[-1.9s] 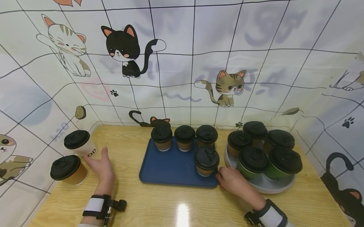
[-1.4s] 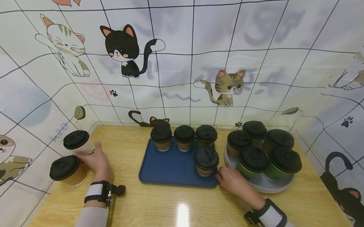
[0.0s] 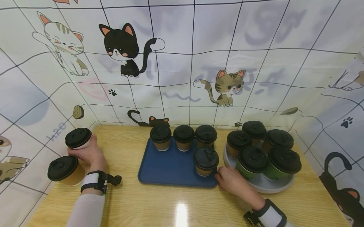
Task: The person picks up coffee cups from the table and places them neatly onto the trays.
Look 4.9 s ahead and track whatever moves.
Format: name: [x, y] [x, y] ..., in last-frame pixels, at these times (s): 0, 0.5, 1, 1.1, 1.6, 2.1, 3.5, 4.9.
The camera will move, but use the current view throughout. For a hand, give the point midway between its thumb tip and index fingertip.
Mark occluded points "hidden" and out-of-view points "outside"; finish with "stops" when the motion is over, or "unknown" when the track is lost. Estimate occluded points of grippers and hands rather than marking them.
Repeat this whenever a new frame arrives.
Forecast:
white coffee cup with black lid: [81, 141] [93, 136] [105, 132] [108, 131] [125, 132] [138, 136] [174, 156] [180, 158]
left hand: [83, 139] [95, 134] [108, 130] [111, 129] [129, 130] [142, 135] [177, 155] [183, 157]

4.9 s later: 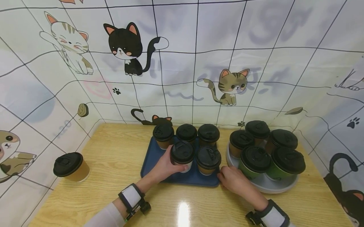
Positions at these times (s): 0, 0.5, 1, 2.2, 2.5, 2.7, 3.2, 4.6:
brown coffee cup with black lid: [72, 167] [72, 167] [72, 167] [72, 167] [72, 167] [72, 167] [72, 167] [82, 155]
left hand: [185, 156] [181, 156] [154, 150] [47, 156] [54, 158] [61, 159] [65, 163] [86, 151]

